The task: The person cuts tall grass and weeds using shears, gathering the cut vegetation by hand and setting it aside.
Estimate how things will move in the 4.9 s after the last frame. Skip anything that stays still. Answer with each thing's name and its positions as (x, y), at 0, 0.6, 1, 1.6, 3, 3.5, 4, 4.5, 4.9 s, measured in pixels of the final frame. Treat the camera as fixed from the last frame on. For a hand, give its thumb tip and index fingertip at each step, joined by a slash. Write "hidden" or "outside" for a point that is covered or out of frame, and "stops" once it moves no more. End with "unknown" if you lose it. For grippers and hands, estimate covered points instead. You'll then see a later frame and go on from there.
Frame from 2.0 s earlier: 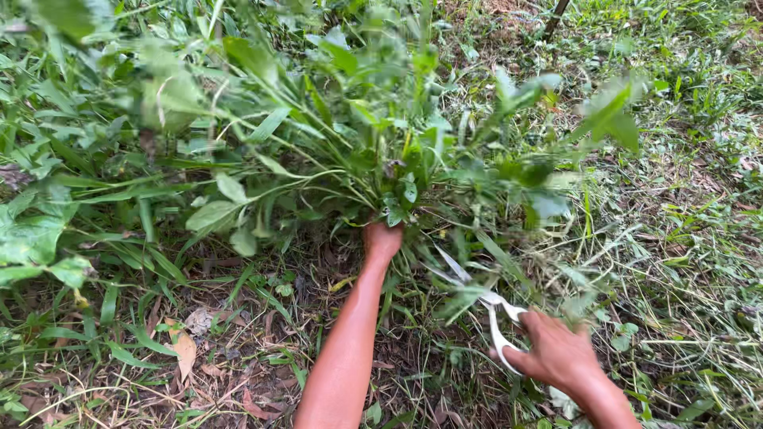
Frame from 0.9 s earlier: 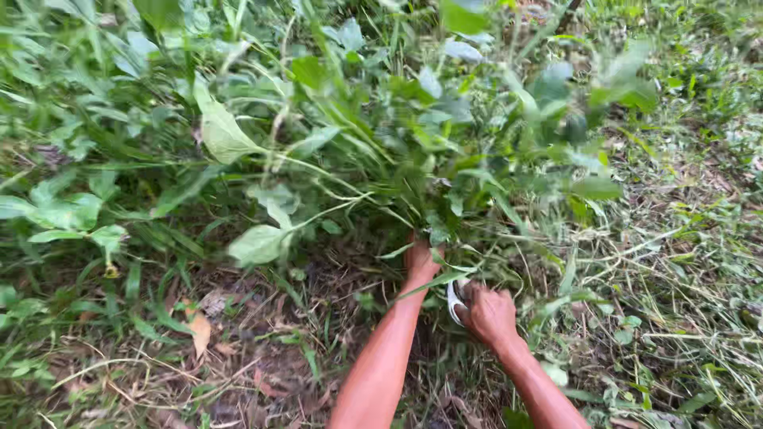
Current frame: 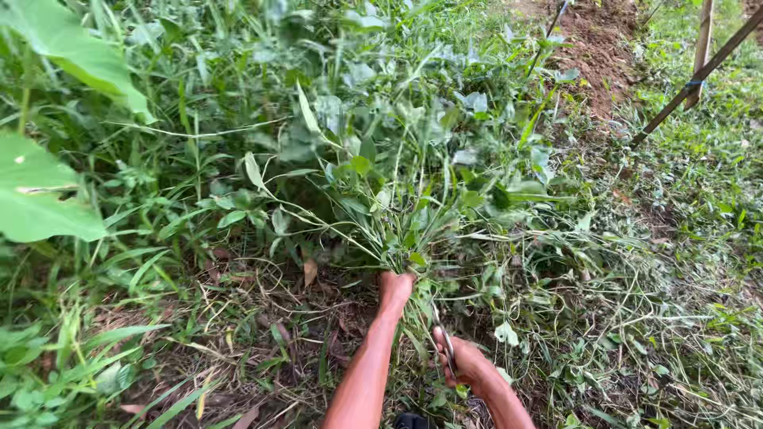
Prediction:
metal shears: (439, 327) (384, 303) (323, 339) outside hidden outside outside (145, 392) (220, 335)
bunch of broad-leaved weeds: (399, 209) (286, 205) (226, 239) outside hidden hidden hidden hidden hidden
left hand: (413, 270)/(405, 262) (316, 258)/(314, 254) (277, 291)/(276, 296) outside unknown
right hand: (438, 331)/(439, 354) (390, 291)/(382, 321) (336, 331)/(324, 368) outside unknown

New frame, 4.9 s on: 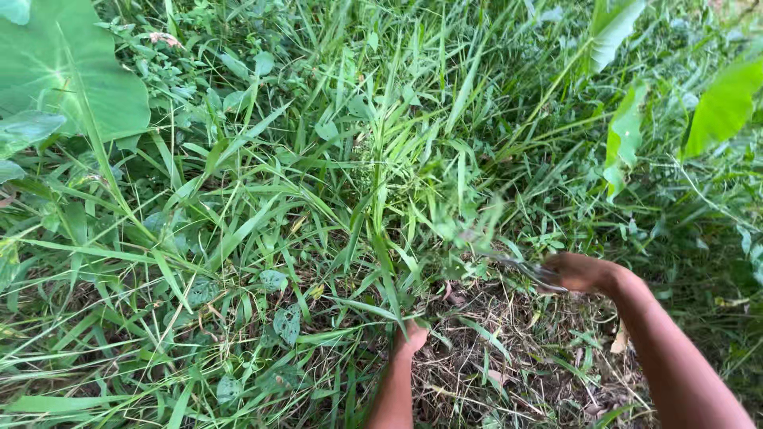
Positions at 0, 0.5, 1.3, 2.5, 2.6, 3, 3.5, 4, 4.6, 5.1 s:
metal shears: (522, 268) (533, 277) (476, 265) (441, 248) (442, 252) (455, 247) (430, 259) (427, 266) (366, 256) (389, 248)
bunch of long grass: hidden (325, 288) (319, 268) (308, 243) (302, 248) (299, 262) (294, 259) (295, 255) (248, 277) (255, 279)
left hand: (428, 318)/(423, 318) (431, 328)/(436, 321) (392, 283)/(385, 266) (364, 259)/(349, 257) (365, 263)/(349, 261) (367, 273)/(353, 267) (365, 264)/(358, 262) (362, 262)/(361, 263) (312, 258)/(317, 253) (311, 267)/(317, 263)
right hand: (543, 281)/(545, 279) (531, 309)/(524, 293) (485, 279)/(489, 257) (460, 277)/(463, 249) (459, 275)/(460, 249) (471, 269)/(475, 257) (443, 279)/(446, 252) (448, 289)/(448, 261) (390, 265)/(383, 249) (411, 274)/(411, 247)

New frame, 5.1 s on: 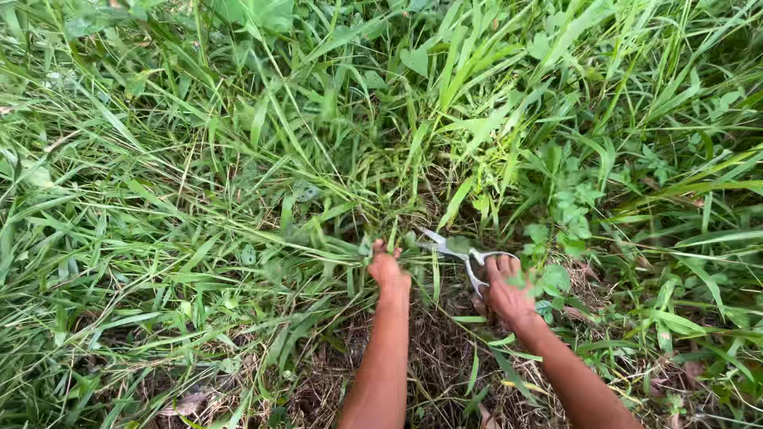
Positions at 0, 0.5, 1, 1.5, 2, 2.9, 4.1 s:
metal shears: (465, 254) (449, 253) (472, 254) (439, 261) (440, 270) (436, 251) (441, 245)
bunch of long grass: (328, 238) (330, 249) (282, 292) (331, 248) (335, 255) (303, 250) (320, 246)
left hand: (380, 245)/(388, 244) (396, 265)/(405, 262) (370, 304)/(337, 315) (411, 252)/(384, 244) (408, 253)/(396, 249) (360, 238)/(367, 241) (375, 257)/(377, 253)
right hand: (481, 290)/(490, 261) (477, 289)/(466, 258) (507, 272)/(494, 256) (471, 281)/(457, 267) (453, 291)/(445, 279) (450, 285)/(459, 248) (459, 275)/(464, 251)

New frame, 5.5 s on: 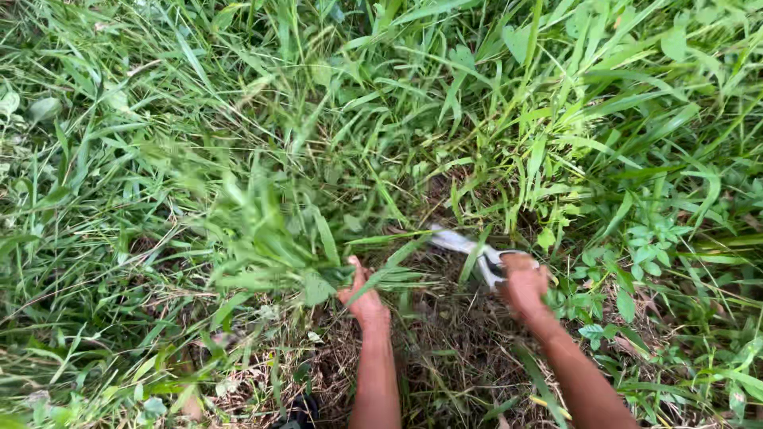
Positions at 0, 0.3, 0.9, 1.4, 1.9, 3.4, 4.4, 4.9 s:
metal shears: (479, 250) (485, 209) (432, 239) (493, 236) (457, 247) (436, 243) (457, 292) (454, 275)
bunch of long grass: (286, 250) (325, 295) (335, 212) (348, 194) (347, 206) (322, 234) (335, 251) (236, 184)
left hand: (353, 260)/(360, 267) (390, 290)/(388, 300) (398, 231)/(385, 226) (409, 214)/(421, 214) (399, 221)/(403, 223) (375, 241)/(380, 243) (395, 260)/(397, 257) (297, 196)/(295, 200)
right hand: (499, 289)/(506, 267) (503, 241)/(507, 219) (451, 270)/(454, 249) (509, 277)/(524, 248) (470, 267)/(471, 253) (448, 257)/(446, 247) (453, 317)/(457, 290) (473, 315)/(480, 288)

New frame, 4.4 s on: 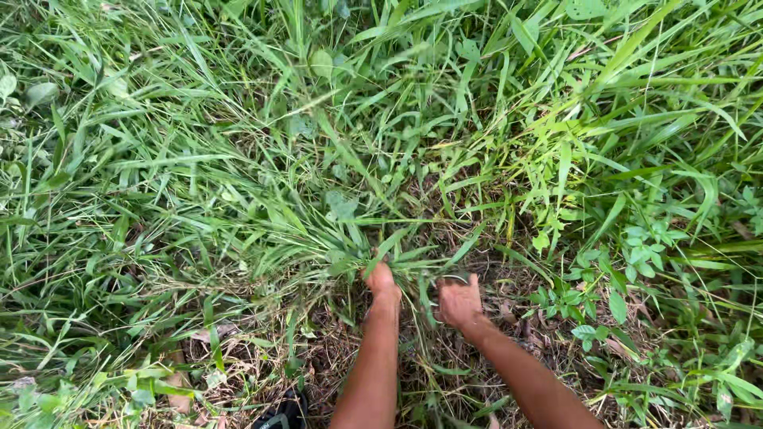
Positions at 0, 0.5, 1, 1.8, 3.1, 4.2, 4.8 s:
metal shears: (446, 280) (442, 263) (456, 226) (424, 212) (441, 227) (460, 227) (372, 259)
bunch of long grass: (322, 241) (215, 171) (267, 198) (326, 184) (342, 176) (228, 119) (233, 133)
left hand: (383, 248)/(385, 246) (280, 184)/(278, 188) (339, 217)/(330, 228) (391, 212)/(385, 216) (389, 207)/(395, 216) (288, 158)/(276, 154) (292, 173)/(288, 169)
right hand: (442, 304)/(446, 277) (461, 302)/(469, 275) (475, 269)/(489, 235) (433, 242)/(445, 211) (451, 256)/(467, 232) (475, 251)/(489, 244) (389, 283)/(390, 256)

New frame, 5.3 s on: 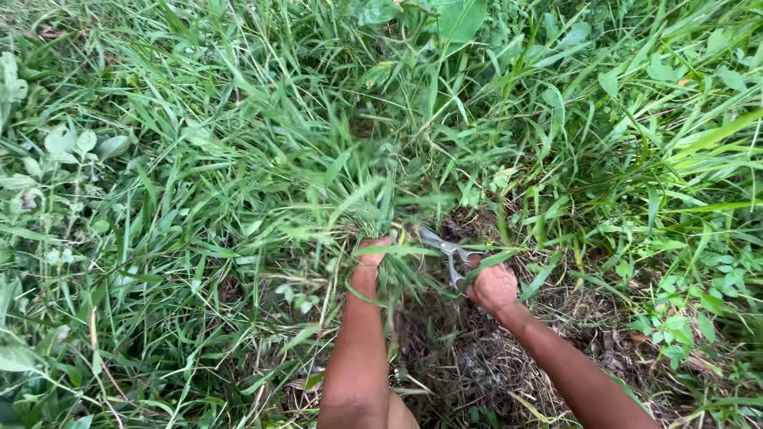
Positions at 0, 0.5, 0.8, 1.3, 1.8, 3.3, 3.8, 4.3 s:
metal shears: (448, 248) (500, 255) (479, 276) (461, 280) (475, 250) (431, 245) (440, 250) (406, 258)
bunch of long grass: (340, 203) (347, 199) (368, 196) (403, 184) (376, 167) (287, 160) (253, 233) (265, 268)
left hand: (389, 237)/(385, 245) (401, 237)/(397, 244) (431, 244)/(425, 244) (454, 250)/(447, 243) (424, 208)/(415, 190) (335, 170)/(342, 164) (324, 276)/(325, 285) (321, 265)/(326, 269)
right hand: (471, 285)/(474, 282) (515, 282)/(534, 276) (487, 294)/(492, 278) (467, 282)/(465, 283) (495, 260)/(490, 246) (454, 273)/(449, 245) (458, 266)/(464, 256) (421, 273)/(431, 278)

